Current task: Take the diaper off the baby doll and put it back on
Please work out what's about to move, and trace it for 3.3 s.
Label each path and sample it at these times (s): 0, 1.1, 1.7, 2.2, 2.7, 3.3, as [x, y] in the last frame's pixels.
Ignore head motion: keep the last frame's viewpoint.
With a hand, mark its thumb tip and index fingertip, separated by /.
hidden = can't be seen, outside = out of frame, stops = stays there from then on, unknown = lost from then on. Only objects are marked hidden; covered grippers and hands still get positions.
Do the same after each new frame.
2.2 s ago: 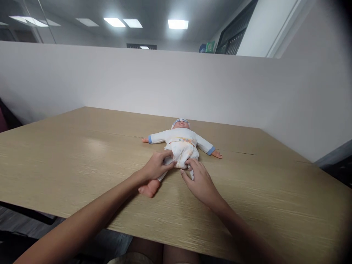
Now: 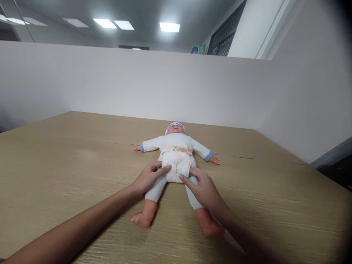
baby doll in white outfit: [177, 153] [176, 153] [177, 155] outside outside outside
white diaper with orange print: [177, 165] [177, 164] [177, 164] [177, 164] [177, 164] outside
left hand: [172, 165]/[173, 171] [155, 150]/[153, 140] [158, 148]/[156, 144] outside/[145, 259] outside unknown
right hand: [181, 175]/[184, 180] [200, 158]/[204, 147] [193, 151]/[194, 148] [226, 242]/[208, 210] unknown

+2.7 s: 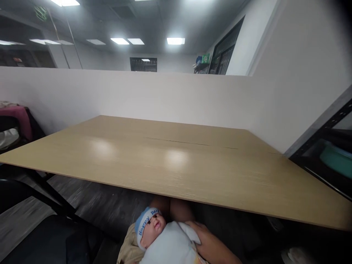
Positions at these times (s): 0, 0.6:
white diaper with orange print: [195, 260] outside
left hand: [160, 225]/[166, 222] outside

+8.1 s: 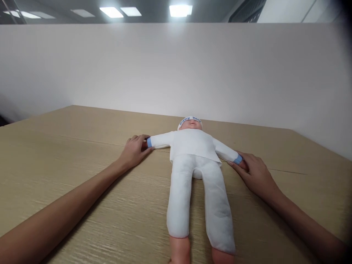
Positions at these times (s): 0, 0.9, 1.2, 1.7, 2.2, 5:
left hand: [153, 147]/[149, 139] [142, 159]/[139, 146] stops
right hand: [231, 161]/[231, 153] [239, 178]/[243, 165] [239, 175]/[242, 164] [238, 175]/[242, 163] [236, 174]/[242, 161] unknown

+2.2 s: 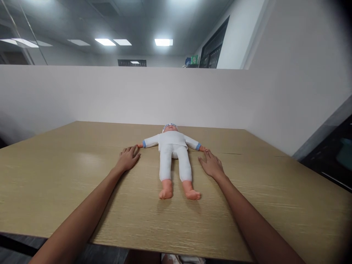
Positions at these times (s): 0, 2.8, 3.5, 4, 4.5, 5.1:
white diaper with orange print: [179, 259] outside outside [176, 243] [180, 239] [179, 226]

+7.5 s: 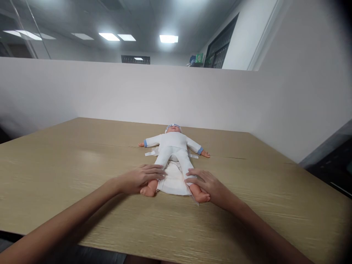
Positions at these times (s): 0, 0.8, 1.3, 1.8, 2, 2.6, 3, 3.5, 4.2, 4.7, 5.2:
baby doll in white outfit: [173, 148] [172, 158] stops
white diaper with orange print: [174, 175] [173, 172] [174, 150] [173, 162] [173, 166] [174, 171] stops
left hand: [148, 188]/[167, 179] [162, 182]/[164, 180] [171, 135]/[169, 136] [169, 145]/[164, 151] [166, 148]/[162, 156] [191, 158]/[188, 156] [191, 162]/[189, 154] [185, 152]/[188, 152] [185, 156]/[190, 152] [191, 167]/[190, 156] [188, 167]/[187, 152]
right hand: [198, 185]/[186, 183] [189, 186]/[183, 181] [183, 136]/[181, 141] [182, 147]/[180, 151] [183, 153]/[180, 155] [199, 172]/[203, 173] [199, 172]/[205, 175] [186, 158]/[190, 163] [198, 165]/[200, 165] [201, 166]/[208, 174] [180, 152]/[183, 156]

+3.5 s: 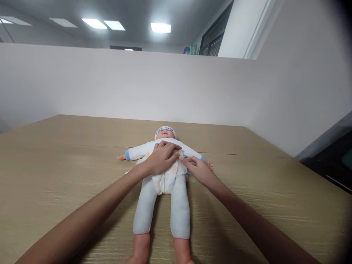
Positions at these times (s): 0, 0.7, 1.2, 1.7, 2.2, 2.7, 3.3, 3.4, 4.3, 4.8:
white diaper with orange print: [166, 176] [166, 176] [166, 177] [166, 175] [164, 170] [160, 172] [162, 173] [163, 172] [163, 169] [163, 165]
left hand: [178, 152]/[182, 151] [178, 156]/[184, 152] [186, 168]/[184, 156] [182, 168]/[181, 151] [149, 155]/[152, 151] [136, 168]/[129, 172] [154, 144]/[153, 153] [153, 146]/[151, 150] [162, 189]/[152, 187] [159, 182]/[156, 180]
right hand: [179, 158]/[184, 163] [193, 165]/[196, 165] [196, 166]/[204, 175] [173, 152]/[176, 156] [183, 168]/[175, 157] [147, 158]/[151, 159] [152, 151]/[149, 146] [153, 151]/[150, 145] [169, 187]/[175, 192] [167, 184]/[168, 183]

